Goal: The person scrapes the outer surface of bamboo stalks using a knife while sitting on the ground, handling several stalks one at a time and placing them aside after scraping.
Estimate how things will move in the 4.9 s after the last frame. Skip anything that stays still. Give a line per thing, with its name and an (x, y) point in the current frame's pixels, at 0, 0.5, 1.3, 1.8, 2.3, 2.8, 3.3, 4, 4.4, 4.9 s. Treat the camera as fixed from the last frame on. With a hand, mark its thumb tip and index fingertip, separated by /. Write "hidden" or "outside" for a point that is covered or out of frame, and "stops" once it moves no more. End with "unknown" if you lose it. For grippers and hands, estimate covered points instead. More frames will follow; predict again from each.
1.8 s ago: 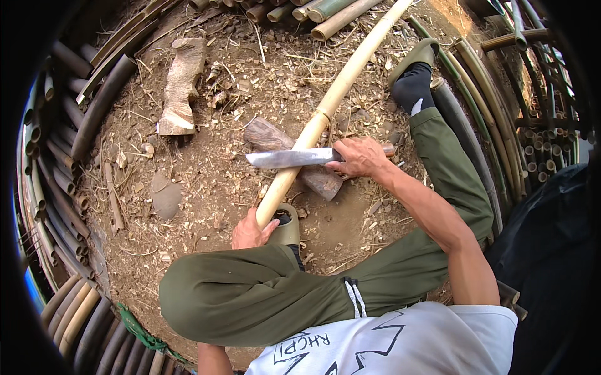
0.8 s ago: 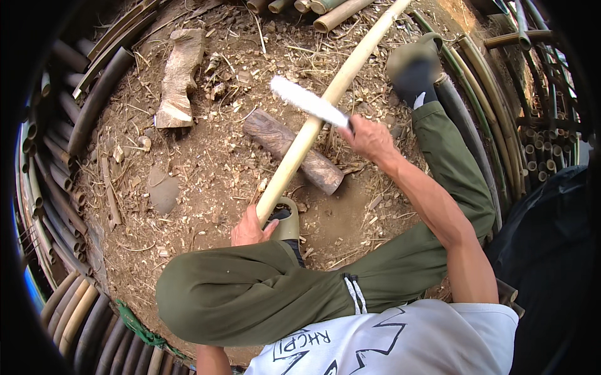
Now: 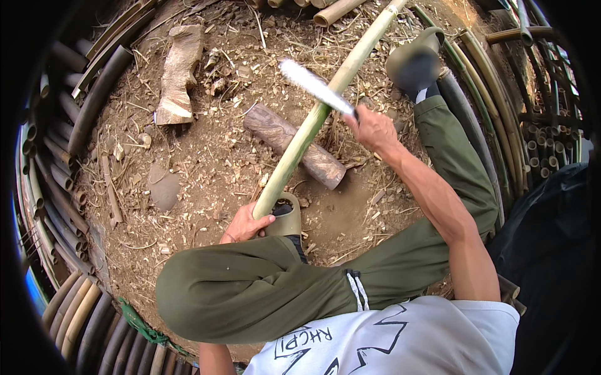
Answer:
large knife with wooden handle: (331, 97) (345, 84) (344, 91) (323, 131) (322, 131) (341, 91) (325, 122) (320, 116) (324, 127) (319, 146)
pale yellow bamboo stalk: (325, 103) (328, 100) (330, 101) (326, 102) (325, 102) (327, 100) (324, 104) (323, 103) (305, 125) (308, 141)
left hand: (274, 219)/(269, 211) (270, 219)/(254, 205) (267, 222)/(250, 205) (261, 227)/(252, 216) (263, 229)/(255, 215) (261, 225)/(244, 211) (259, 234)/(250, 219) (264, 223)/(249, 213) (238, 246)/(224, 239) (235, 248)/(221, 244)
right hand: (342, 128)/(357, 128) (347, 117)/(364, 119) (347, 120)/(362, 123) (337, 137)/(354, 130) (339, 131)/(357, 129) (348, 123)/(365, 123) (331, 138)/(350, 131) (332, 137)/(352, 132) (338, 161)/(338, 145) (324, 157)/(323, 166)

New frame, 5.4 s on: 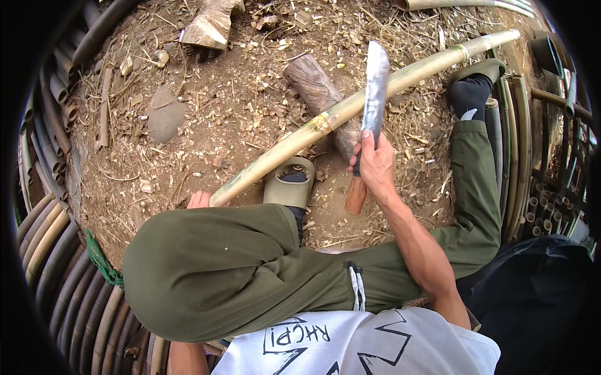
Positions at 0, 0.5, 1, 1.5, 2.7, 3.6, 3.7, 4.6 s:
large knife with wooden handle: (372, 122) (350, 129) (372, 115) (357, 121) (340, 131) (333, 136) (306, 154) (431, 126)
pale yellow bamboo stalk: (340, 113) (337, 116) (338, 114) (336, 115) (341, 112) (338, 114) (342, 111) (368, 82)
left hand: (226, 204)/(213, 199) (225, 205)/(213, 202) (225, 205)/(213, 199) (225, 204)/(213, 198) (229, 208)/(215, 201) (233, 212)/(218, 202) (236, 212)/(221, 201) (278, 170)/(264, 147)
right hand: (351, 139)/(346, 149) (347, 143)/(343, 154) (366, 126)/(358, 138) (349, 137)/(346, 150) (344, 146)/(341, 155) (333, 156)/(331, 165) (323, 173)/(326, 182) (425, 147)/(441, 130)

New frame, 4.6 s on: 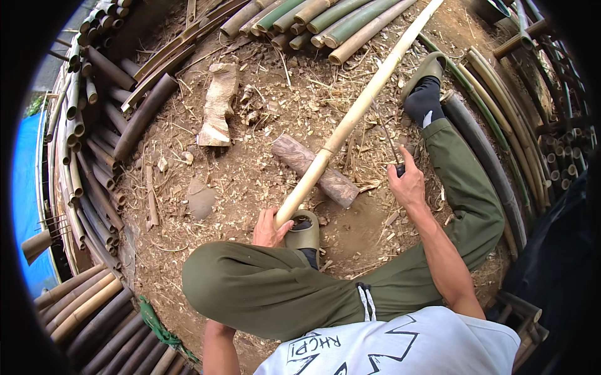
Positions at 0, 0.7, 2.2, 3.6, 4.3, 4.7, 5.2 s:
large knife with wooden handle: (392, 147) (317, 195) (381, 136) (374, 142) (369, 162) (345, 207) (367, 163)
pale yellow bamboo stalk: (338, 136) (373, 131) (390, 152) (382, 157) (394, 164) (389, 153) (393, 160)
left hand: (291, 223)/(278, 209) (302, 273)/(292, 254) (312, 262)/(326, 270) (314, 256)/(332, 267) (326, 263)/(341, 276) (312, 255)/(333, 272) (320, 264)/(336, 278)
right hand: (392, 167)/(403, 147) (357, 205)/(373, 184) (392, 178)/(405, 178) (390, 191)/(403, 182) (392, 198)/(405, 189) (387, 205)/(399, 197) (402, 185)/(411, 184)

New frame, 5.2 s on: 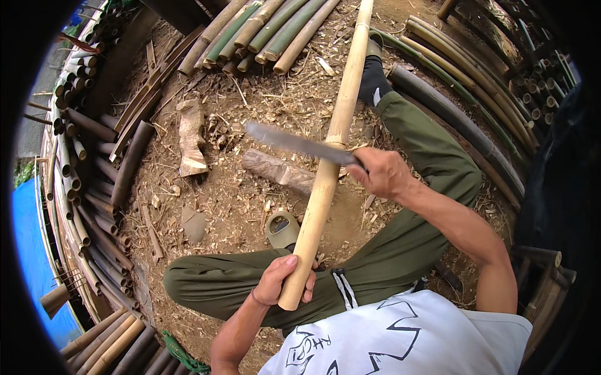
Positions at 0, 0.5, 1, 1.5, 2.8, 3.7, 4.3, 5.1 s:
large knife with wooden handle: (324, 152) (336, 121) (328, 141) (413, 54) (383, 125) (407, 146) stops
pale yellow bamboo stalk: (336, 141) (337, 130) (336, 135) (297, 106) (288, 1) outside stops
green bamboo stalk: (451, 82) (451, 82) (451, 82) (451, 82) (451, 82) (445, 75) (440, 72) (404, 91)
left hand: (292, 252)/(314, 264) (282, 246)/(308, 267) (286, 250)/(308, 267) (251, 267)/(246, 238) (259, 43)/(256, 28) (215, 140)/(212, 125) (216, 178)/(212, 166) (141, 94)/(158, 91)
right hand: (352, 161)/(366, 159) (346, 162)/(363, 158) (344, 171)/(363, 160) (417, 72)/(432, 76) (397, 150)/(403, 129) (449, 92)/(452, 81) (447, 82)/(446, 78) (344, 120)/(337, 69)

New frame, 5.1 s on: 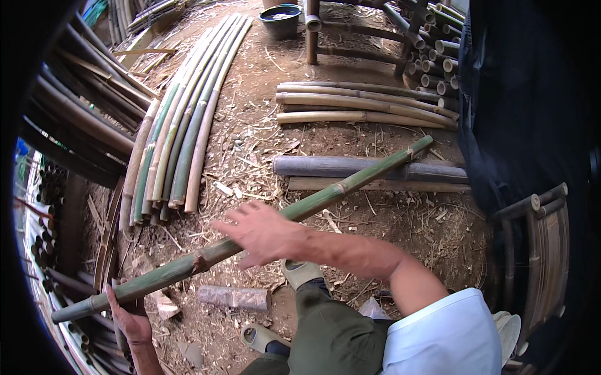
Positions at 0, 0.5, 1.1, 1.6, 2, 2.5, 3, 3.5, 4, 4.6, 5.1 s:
large knife with wooden handle: (322, 231) (322, 231) (333, 223) (329, 211) (346, 220) (253, 249) (254, 244) (246, 234) (244, 271) (244, 260) (249, 284)
green bamboo stalk: (263, 228) (230, 296) (258, 324) (263, 334) (267, 307) (272, 312) (277, 316) (276, 317) (278, 319) stops
left hand: (108, 285)/(118, 276) (199, 361)/(180, 349) outside (256, 341)/(238, 333) (256, 350)/(244, 342) (256, 353)/(248, 347) (259, 336)/(247, 339) (258, 336)/(245, 341) (257, 340)/(244, 345) (257, 344)/(245, 349) (257, 345)/(246, 350)
right hand: (241, 262)/(219, 220) (246, 307)/(226, 301) (357, 243)/(355, 220) (363, 238)/(364, 222) (357, 256)/(355, 243) (258, 260)/(260, 262) (253, 259)/(258, 262) (247, 248)/(254, 251) (250, 278)/(255, 279) (247, 273)/(253, 273) (251, 291)/(258, 293)

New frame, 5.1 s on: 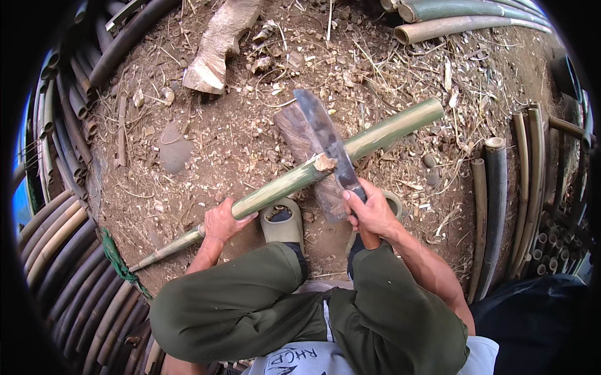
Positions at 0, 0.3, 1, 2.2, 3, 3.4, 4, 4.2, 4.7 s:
large knife with wooden handle: (343, 167) (344, 167) (394, 143) (336, 175) (337, 174) (337, 176) (388, 150) (348, 165) (380, 155)
right hand: (348, 187)/(346, 192) (347, 188)/(347, 192) (381, 159)/(377, 166) (332, 203)/(334, 204) (338, 196)/(337, 200) (335, 202)/(337, 204) (381, 165)/(375, 167) (345, 187)/(346, 192) (376, 177)/(374, 181)

